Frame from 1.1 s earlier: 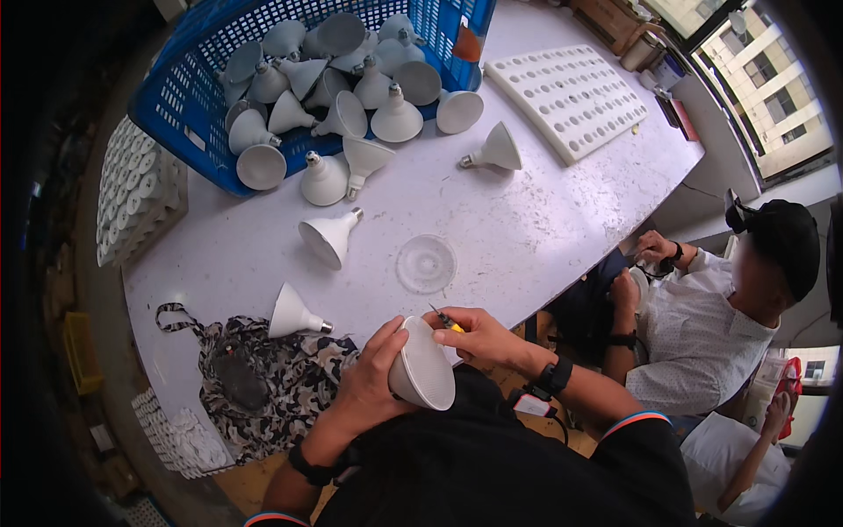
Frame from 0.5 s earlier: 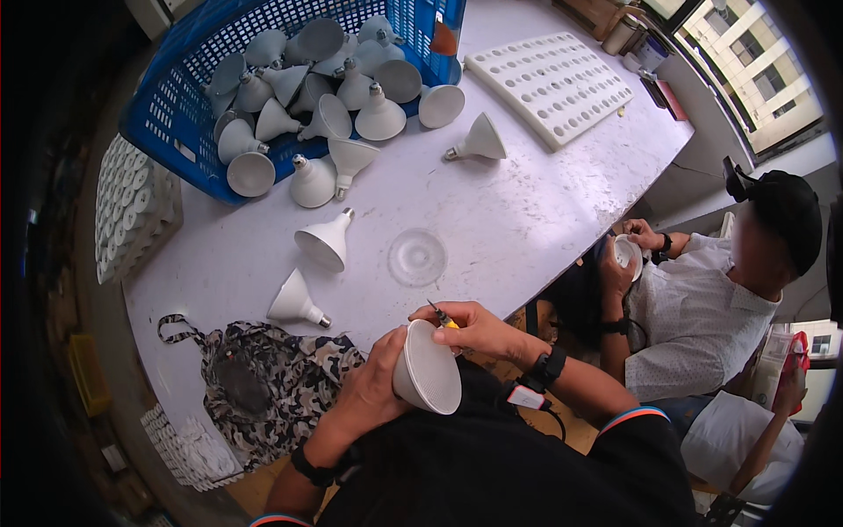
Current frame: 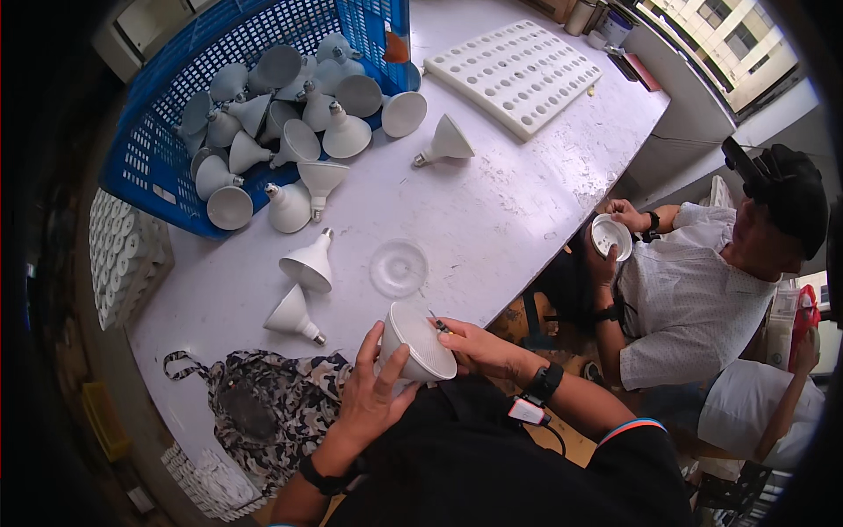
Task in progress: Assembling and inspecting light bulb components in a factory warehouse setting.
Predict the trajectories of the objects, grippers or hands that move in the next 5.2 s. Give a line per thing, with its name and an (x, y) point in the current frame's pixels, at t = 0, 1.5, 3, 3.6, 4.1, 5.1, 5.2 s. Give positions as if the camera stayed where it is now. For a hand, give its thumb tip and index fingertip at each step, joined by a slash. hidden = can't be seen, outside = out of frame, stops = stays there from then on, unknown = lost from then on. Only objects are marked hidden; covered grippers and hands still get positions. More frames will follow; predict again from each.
white reflector light bulb: (414, 345) (399, 374) (411, 374) (395, 378) (403, 392) stops
small yellow and black screwdriver: (441, 327) (433, 332) (437, 328) (432, 335) (434, 354) (435, 381) (435, 382)
left hand: (416, 384)/(404, 346) (372, 364)/(367, 336) (419, 401)/(367, 345) (360, 376)/(361, 338) (365, 363)/(380, 353) (417, 390)/(387, 354) (418, 393)/(387, 354)
right hand: (439, 331)/(419, 329) (418, 343)/(406, 345) (422, 342)/(402, 336) (415, 350)/(403, 352) (418, 361)/(414, 365) (436, 396)/(424, 380) (437, 397)/(425, 380)

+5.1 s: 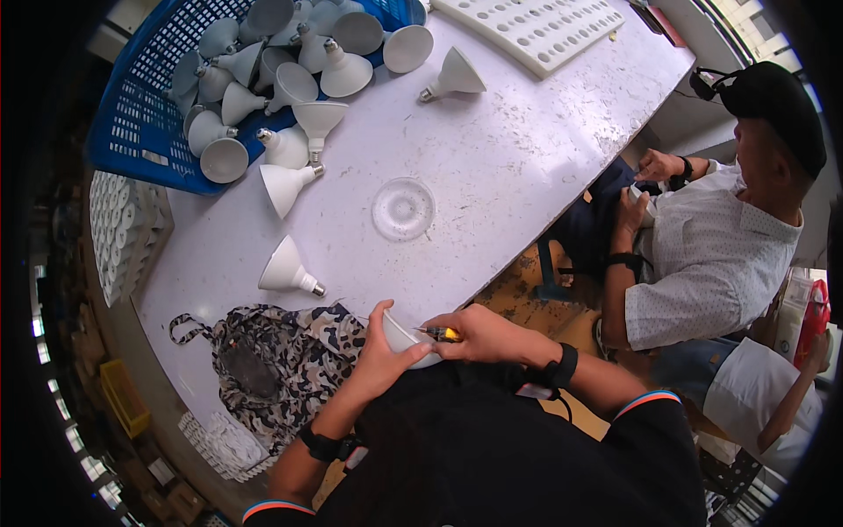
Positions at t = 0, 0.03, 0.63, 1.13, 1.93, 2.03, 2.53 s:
left hand: (421, 343)/(391, 303) (423, 346)/(390, 303) (422, 350)/(379, 304) (421, 351)/(375, 304) (423, 365)/(398, 298) (422, 366)/(402, 298) (419, 360)/(406, 294)
right hand: (441, 350)/(430, 331) (442, 351)/(430, 331) (438, 349)/(424, 324) (446, 353)/(432, 339) (448, 354)/(439, 340) (447, 356)/(440, 342) (446, 355)/(446, 337)

